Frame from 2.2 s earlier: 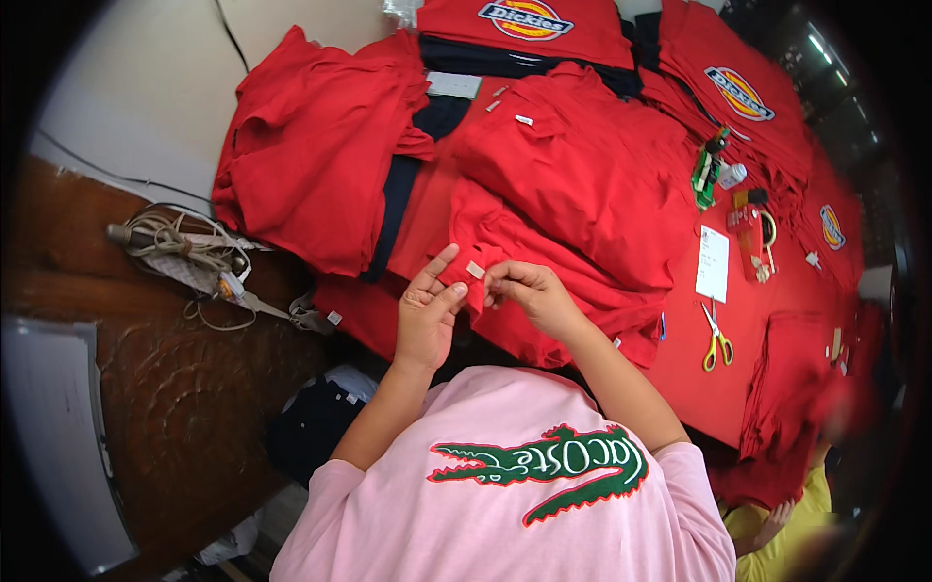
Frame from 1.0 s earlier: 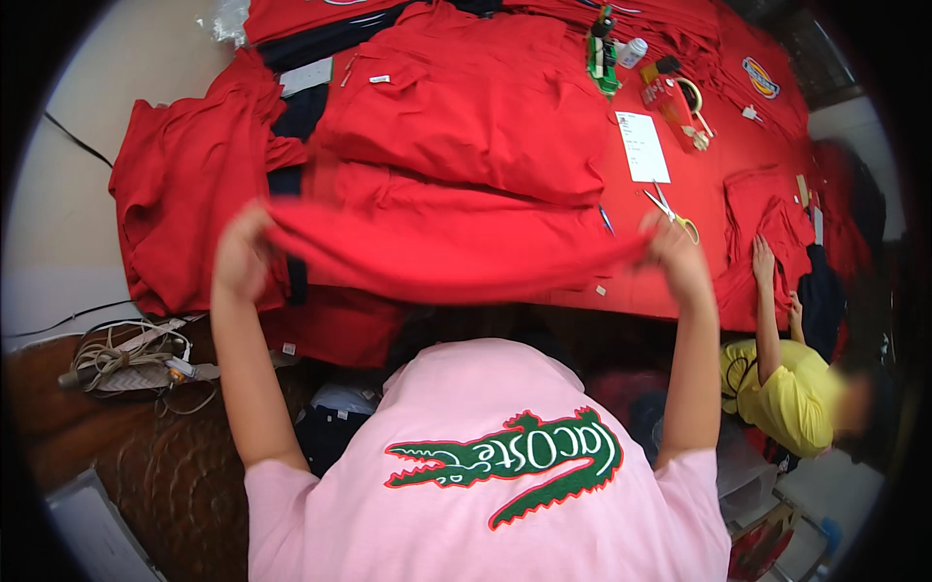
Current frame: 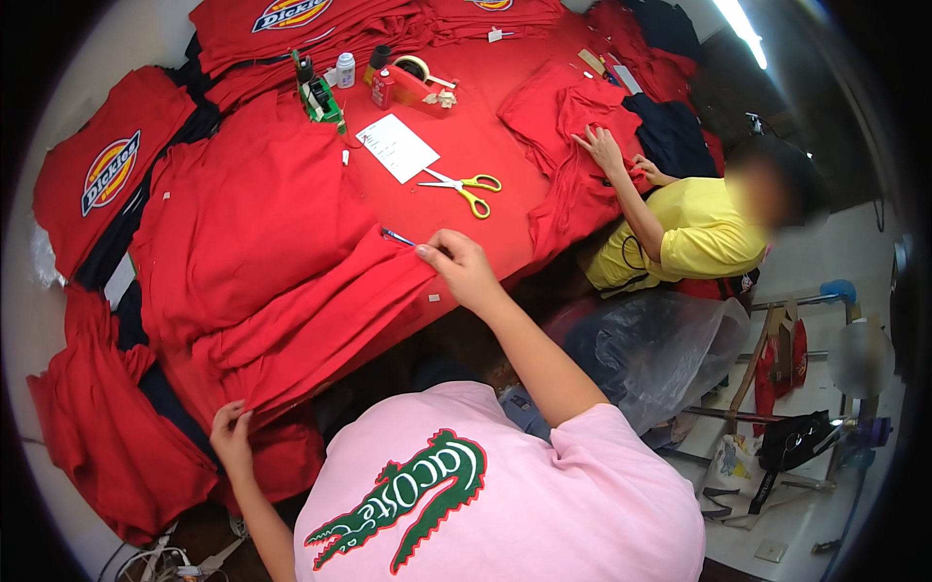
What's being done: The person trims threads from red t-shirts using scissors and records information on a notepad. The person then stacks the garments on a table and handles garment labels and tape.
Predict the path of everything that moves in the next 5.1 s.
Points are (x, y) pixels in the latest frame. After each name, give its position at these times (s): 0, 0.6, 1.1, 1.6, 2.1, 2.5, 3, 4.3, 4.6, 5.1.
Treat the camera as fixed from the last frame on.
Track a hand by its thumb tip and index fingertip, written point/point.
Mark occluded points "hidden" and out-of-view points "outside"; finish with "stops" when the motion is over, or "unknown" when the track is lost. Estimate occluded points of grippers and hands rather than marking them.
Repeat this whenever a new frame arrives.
red t-shirt: (313, 323) (313, 340) (319, 343) (306, 320) (311, 323) (315, 324) (312, 324) (310, 330) (302, 342) (323, 338)
yellow-handled scissors: (460, 185) (460, 185) (466, 189) (471, 192) (447, 289) (426, 332) (420, 334) (414, 325) (385, 281) (455, 223)
left hand: (246, 415)/(241, 414) (231, 425)/(236, 431) (261, 425)/(264, 408) (202, 416)/(208, 364) (363, 373)/(356, 372) (393, 357)/(352, 343) (391, 354)/(329, 343) (385, 351)/(325, 347) (405, 340)/(346, 331) (238, 421)/(229, 397)
right hand: (420, 250)/(434, 258) (452, 266)/(459, 259) (484, 203)/(489, 187) (488, 203)/(481, 202) (463, 309)/(456, 307) (465, 340)/(461, 316) (456, 346)/(453, 322) (446, 337)/(451, 320) (394, 319)/(394, 313) (463, 274)/(461, 258)

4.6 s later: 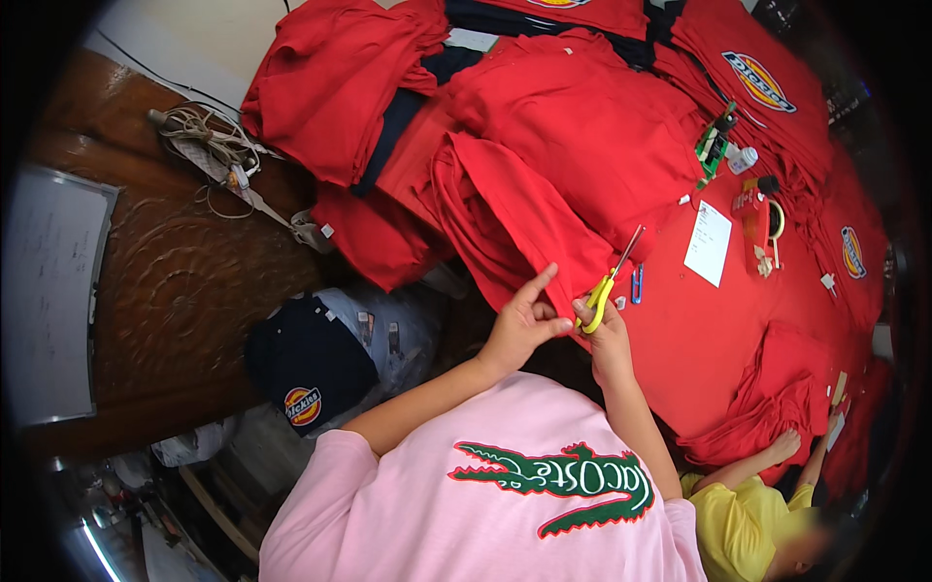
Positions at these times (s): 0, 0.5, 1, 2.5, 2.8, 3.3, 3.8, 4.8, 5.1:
red t-shirt: (524, 226) (534, 244) (503, 232) (517, 239) (524, 242) (517, 258) (520, 269) (509, 236) (514, 238)
yellow-handled scissors: (609, 282) (679, 325) (664, 322) (619, 318) (639, 317) (645, 373) (619, 361) (694, 322) (655, 306)
left hand: (564, 321)/(550, 263) (419, 190)/(434, 176) (433, 212)/(379, 154) (471, 259)/(481, 250) (493, 280)/(511, 249) (389, 214)/(401, 207) (404, 248)/(403, 238) (439, 239)/(449, 216) (448, 224)/(458, 209)
right hand: (578, 303)/(581, 302) (638, 353)/(650, 344) (634, 348)/(644, 344) (603, 342)/(616, 342) (607, 334)/(617, 323) (611, 390)/(621, 387) (589, 383)/(598, 381) (676, 334)/(682, 337) (635, 310)/(641, 309)

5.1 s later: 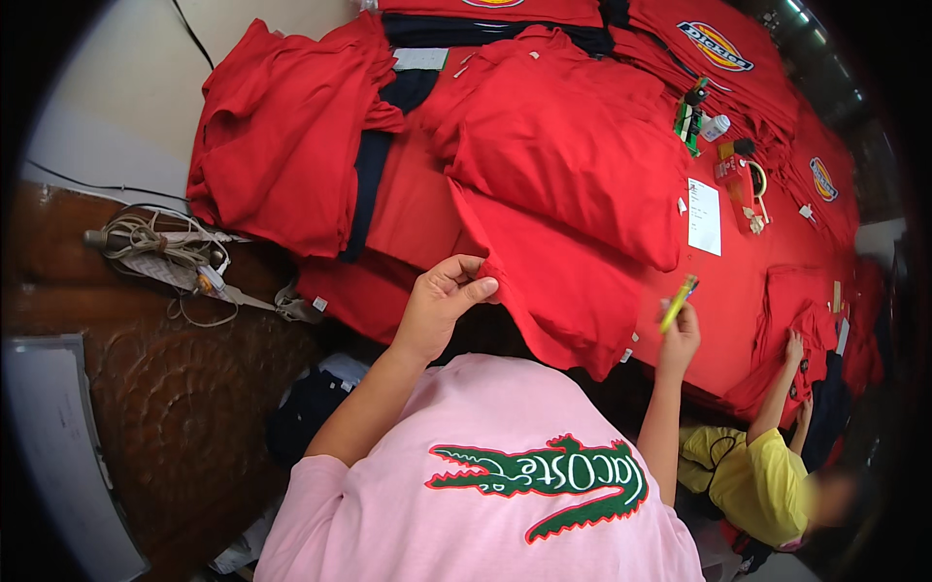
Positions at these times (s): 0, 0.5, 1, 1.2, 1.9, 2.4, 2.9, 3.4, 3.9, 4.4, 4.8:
red t-shirt: (561, 284) (566, 271) (564, 267) (566, 282) (558, 260) (542, 263) (559, 262) (556, 253) (549, 248) (578, 250) (589, 277)
yellow-handled scissors: (680, 298) (551, 292) (551, 299) (661, 274) (706, 304) stops
left hand: (487, 285)/(492, 265) (491, 278)/(500, 259) (497, 278)/(504, 263) (500, 272)/(508, 258) (522, 242)/(528, 236) (515, 252)/(514, 252) (535, 256)/(537, 246) (492, 231)/(500, 196) (497, 246)/(488, 195) (493, 231)/(499, 208) (532, 215)/(529, 192)
right hand: (662, 306)/(666, 302) (578, 324)/(583, 303) (563, 325)/(569, 314) (643, 288)/(640, 289) (559, 285)/(577, 257) (559, 253)/(549, 252) (574, 240)/(567, 243) (546, 284)/(549, 279) (547, 284)/(555, 284) (552, 287)/(556, 277) (716, 246)/(721, 242)

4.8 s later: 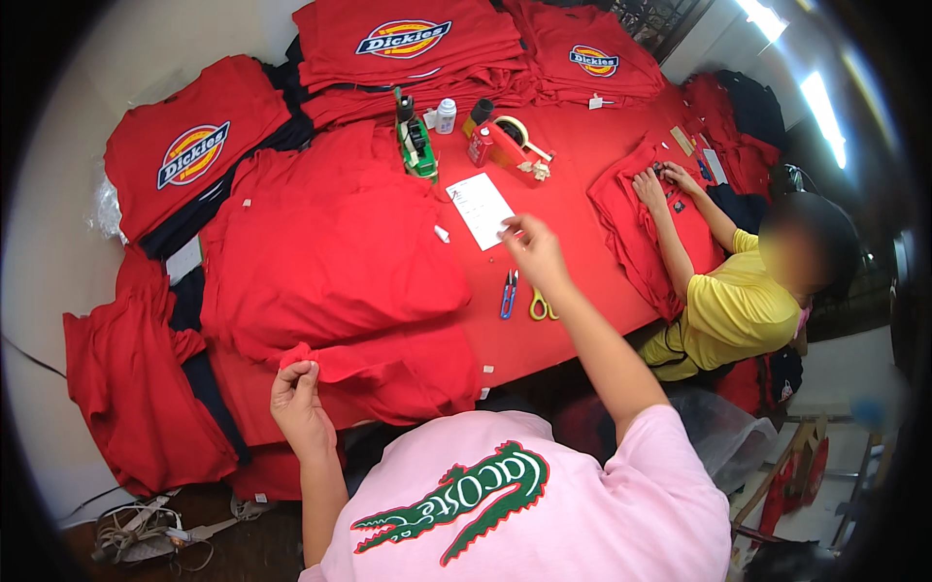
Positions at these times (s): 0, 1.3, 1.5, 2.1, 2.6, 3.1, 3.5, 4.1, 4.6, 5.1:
red t-shirt: (393, 375) (421, 346) (408, 356) (355, 408) (337, 410) (333, 408) (359, 395) (373, 387) stops
small piece of tape: hidden (550, 167) (554, 165) (310, 387) (289, 416) (279, 431) hidden hidden hidden hidden
left hand: (312, 368)/(298, 351) (337, 362)/(299, 350) (349, 364)/(304, 347) (334, 413)/(286, 388) (313, 440)/(271, 407) (293, 457)/(258, 417) (279, 479)/(267, 466) (315, 481)/(311, 473) (291, 451)/(285, 451) (312, 278)/(313, 222)
right hand: (503, 237)/(508, 227) (552, 166)/(557, 157) (549, 172)/(559, 166) (312, 376)/(314, 351) (291, 412)/(303, 406) (291, 429)/(293, 432) (458, 360)/(474, 341) (498, 378)/(504, 379) (491, 363)/(493, 356) (381, 258)/(344, 189)

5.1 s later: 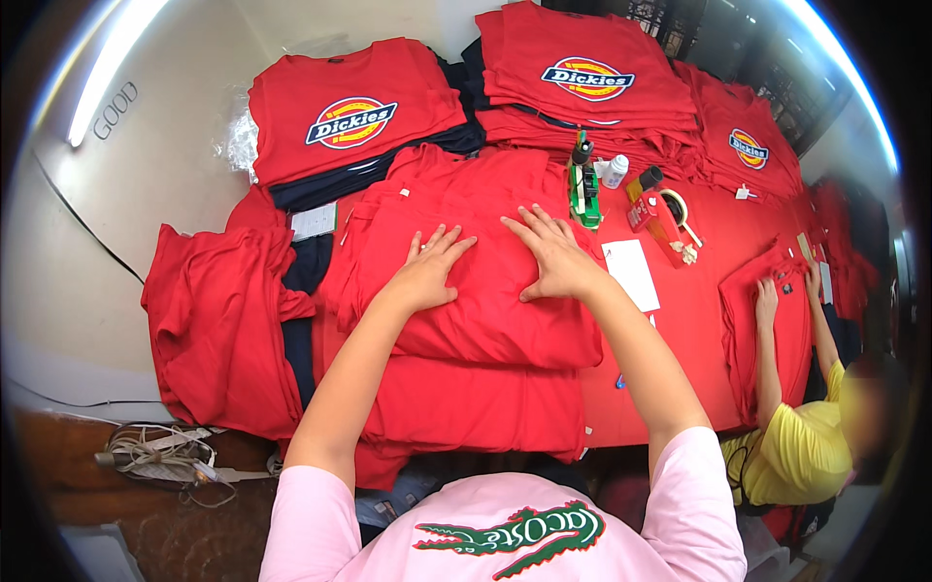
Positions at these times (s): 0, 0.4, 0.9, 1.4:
stack of red t-shirts: (481, 276) (478, 269) (473, 277) (426, 337)
left hand: (450, 291)/(467, 236) (430, 256)/(463, 189) (412, 246)/(426, 213) (365, 436)/(367, 398)
right hand: (526, 295)/(510, 216) (532, 268)/(520, 194) (536, 260)/(533, 230) (517, 404)/(520, 363)

